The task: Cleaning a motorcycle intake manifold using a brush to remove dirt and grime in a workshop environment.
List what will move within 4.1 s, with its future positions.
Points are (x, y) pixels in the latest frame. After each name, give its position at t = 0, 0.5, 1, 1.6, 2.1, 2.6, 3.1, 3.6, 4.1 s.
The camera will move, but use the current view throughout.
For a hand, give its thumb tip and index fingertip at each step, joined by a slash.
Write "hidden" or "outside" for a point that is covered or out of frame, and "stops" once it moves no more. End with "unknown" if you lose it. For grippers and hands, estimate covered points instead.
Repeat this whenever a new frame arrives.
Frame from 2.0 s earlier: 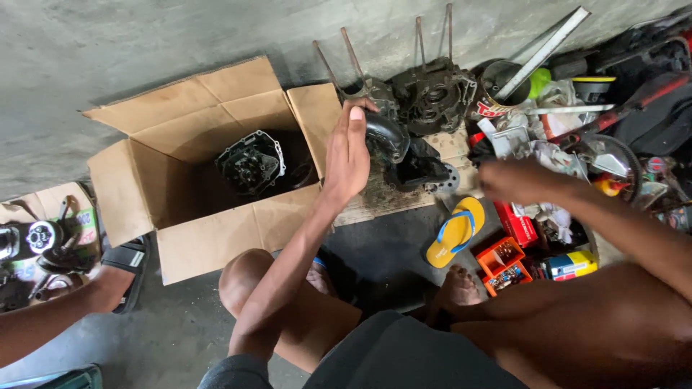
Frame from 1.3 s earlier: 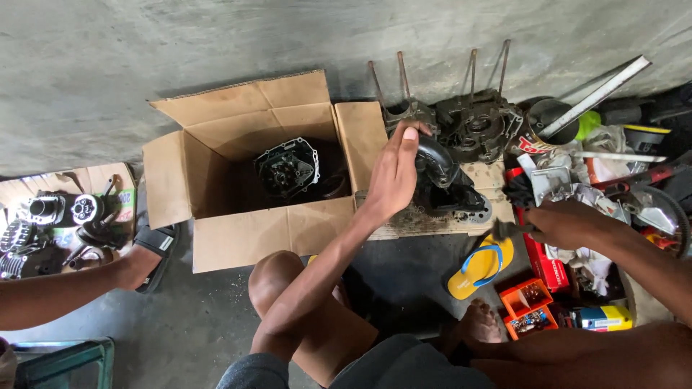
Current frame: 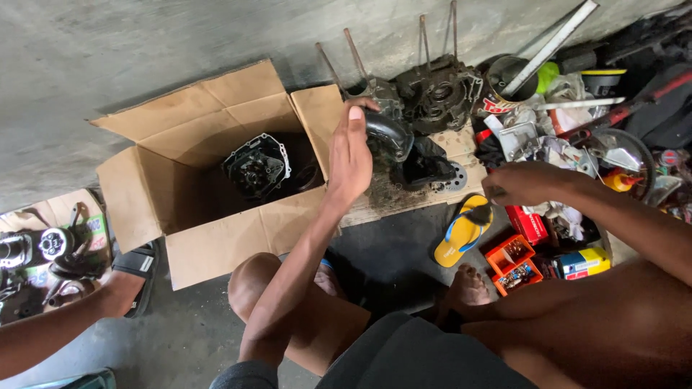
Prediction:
black curved intake manifold: (389, 130) (392, 130) (394, 129) (395, 135) (382, 135) (373, 131) (370, 131) (356, 118) (358, 117)
flat paintbrush: (489, 205) (496, 100) (517, 93) (486, 90) (465, 108) (463, 111) (467, 103) (482, 107) (488, 109)
left hand: (350, 115)/(378, 113) (354, 111)/(382, 113) (360, 112)/(383, 114) (355, 115)/(388, 117) (353, 112)/(380, 102) (345, 112)/(362, 104) (346, 106)/(365, 128) (334, 113)/(357, 123) (332, 109)/(362, 115)
right hand: (496, 203)/(497, 203) (525, 95)/(517, 81) (577, 46)/(581, 113) (517, 78)/(498, 80) (504, 94)/(482, 101) (504, 99)/(481, 103) (510, 91)/(484, 97) (516, 93)/(493, 96) (521, 94)/(500, 99)

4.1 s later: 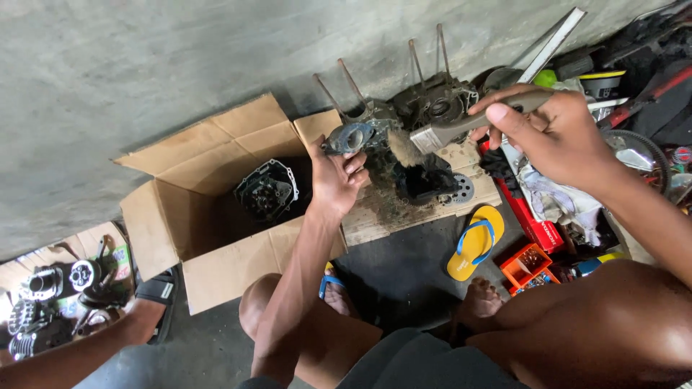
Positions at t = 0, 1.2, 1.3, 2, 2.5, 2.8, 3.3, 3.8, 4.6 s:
black curved intake manifold: (350, 139) (373, 155) (378, 157) (386, 160) (385, 162) (385, 163) (378, 157) (372, 156) (369, 153)
flat paintbrush: (465, 125) (446, 133) (445, 134) (454, 126) (439, 139) (440, 134) (443, 131) (445, 124) (437, 130)
left hand: (325, 134)/(354, 137) (350, 136)/(362, 164) (349, 135)/(368, 160) (361, 138)/(359, 128) (360, 136)/(360, 130) (359, 136)/(363, 131) (352, 138)/(374, 159) (348, 139)/(360, 129) (342, 140)/(372, 142)
right hand: (492, 110)/(475, 115) (478, 120)/(460, 121) (470, 127)/(452, 123) (476, 111)/(461, 115) (462, 126)/(445, 130) (467, 114)/(451, 126) (461, 114)/(449, 123) (471, 105)/(456, 116) (461, 117)/(446, 122)

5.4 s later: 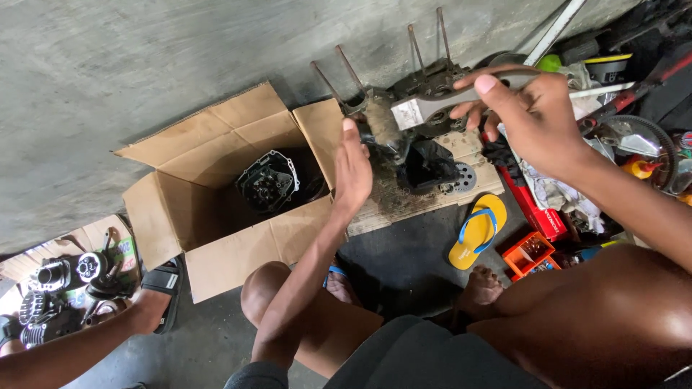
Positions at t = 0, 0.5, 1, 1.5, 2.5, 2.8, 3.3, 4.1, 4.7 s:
black curved intake manifold: (374, 142) (379, 149) (376, 146) (368, 141) (369, 134) (367, 138) (368, 139) (368, 150) (369, 159)
flat paintbrush: (446, 103) (438, 109) (436, 115) (438, 122) (454, 116) (453, 126) (450, 135) (463, 125) (474, 106)
left hand: (346, 130)/(370, 148) (350, 129)/(360, 163) (350, 126)/(359, 163) (345, 128)/(362, 153) (337, 122)/(367, 123) (335, 123)/(367, 125) (335, 123)/(370, 125) (334, 125)/(373, 132) (330, 126)/(376, 139)
right hand: (475, 83)/(457, 95) (465, 91)/(449, 98) (463, 98)/(448, 106) (464, 104)/(446, 110) (476, 90)/(461, 106) (478, 106)/(463, 116) (475, 111)/(460, 123) (491, 94)/(475, 113) (502, 76)/(487, 93)

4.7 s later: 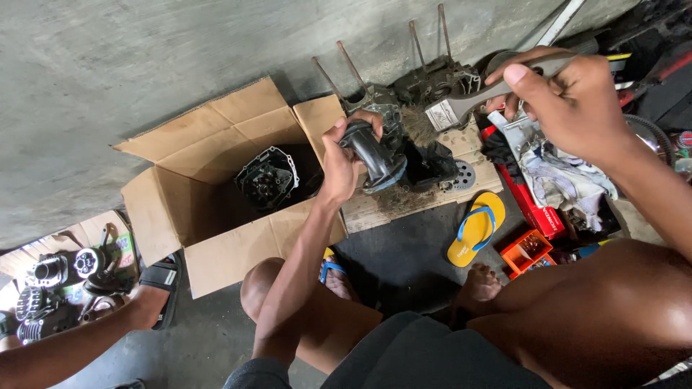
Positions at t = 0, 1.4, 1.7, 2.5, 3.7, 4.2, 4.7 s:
flat paintbrush: (478, 99) (469, 100) (452, 112) (437, 107) (437, 115) (439, 116) (439, 125)
left hand: (334, 119)/(380, 133) (343, 116)/(375, 128) (349, 118)/(369, 117) (342, 121)/(369, 126) (339, 124)/(373, 141) (338, 126)/(369, 117) (340, 129)/(370, 119)
right hand: (507, 70)/(491, 86) (504, 73)/(495, 110) (484, 88)/(468, 108) (473, 99)/(452, 97) (473, 108)/(450, 102) (476, 111)/(454, 105) (475, 120)/(451, 110)

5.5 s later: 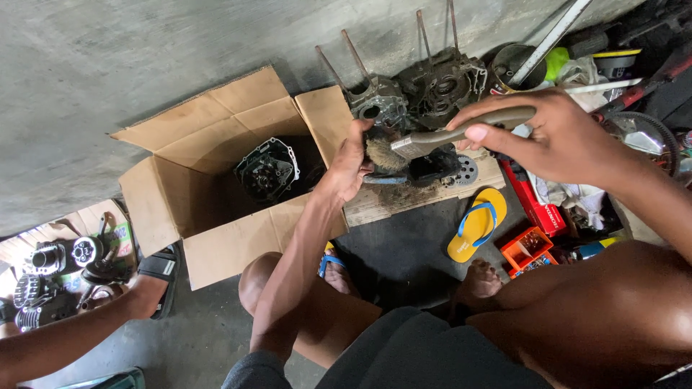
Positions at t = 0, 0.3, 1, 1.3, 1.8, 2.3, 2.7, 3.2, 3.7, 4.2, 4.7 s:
black curved intake manifold: (382, 166) (380, 164) (381, 151) (380, 149) (379, 152) (382, 158) (385, 170) (378, 152) (377, 136) (373, 136) (386, 129)
flat paintbrush: (446, 135) (444, 133) (464, 113) (453, 120) (445, 134) (452, 140) (453, 150) (463, 122) (471, 92) (500, 88) (493, 100)
left hand: (365, 120)/(383, 129) (357, 117)/(385, 132) (346, 114)/(374, 117) (354, 113)/(377, 118) (343, 116)/(382, 125) (359, 119)/(380, 119) (362, 123)/(380, 126) (349, 121)/(374, 121) (337, 108)/(377, 129) (327, 112)/(375, 124) (349, 102)/(392, 113)
right hand: (470, 135)/(452, 128) (472, 139)/(453, 121) (490, 125)/(474, 92) (484, 138)/(462, 109) (480, 152)/(448, 129) (482, 152)/(450, 135) (482, 163)/(452, 145) (498, 116)/(474, 108) (511, 64)/(492, 73) (539, 62)/(516, 68) (537, 80)/(516, 90)

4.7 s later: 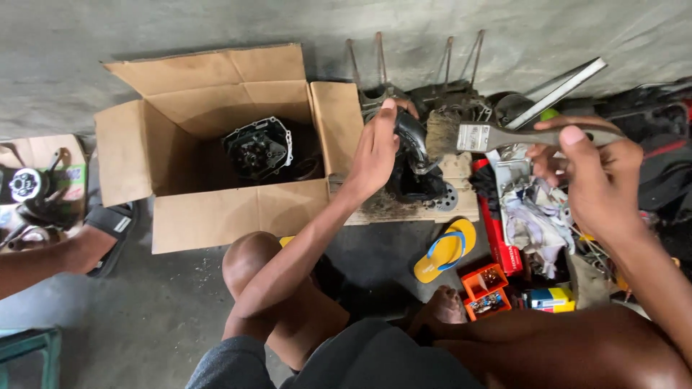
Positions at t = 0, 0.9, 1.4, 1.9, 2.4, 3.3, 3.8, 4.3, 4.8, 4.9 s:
black curved intake manifold: (413, 137) (397, 135) (398, 135) (396, 132) (395, 134) (395, 134) (384, 123) (384, 124) (384, 122) (391, 120)
flat paintbrush: (517, 137) (506, 134) (504, 136) (500, 154) (535, 140) (528, 131) (533, 133) (518, 137) (498, 155) (493, 157)
left hand: (387, 101)/(421, 124) (370, 107)/(392, 112) (370, 106)/(397, 115) (367, 105)/(401, 113) (364, 107)/(393, 111) (360, 105)/(395, 110) (349, 102)/(385, 134) (361, 129)/(378, 137) (364, 132)/(373, 141) (364, 125)/(375, 141)
right hand: (563, 130)/(538, 134) (546, 128)/(524, 130) (538, 133)/(521, 128) (540, 147)/(520, 142) (582, 131)/(557, 131) (573, 132)/(550, 126) (576, 126)/(555, 123) (554, 136)/(540, 131) (531, 154)/(517, 147) (522, 161)/(541, 192)

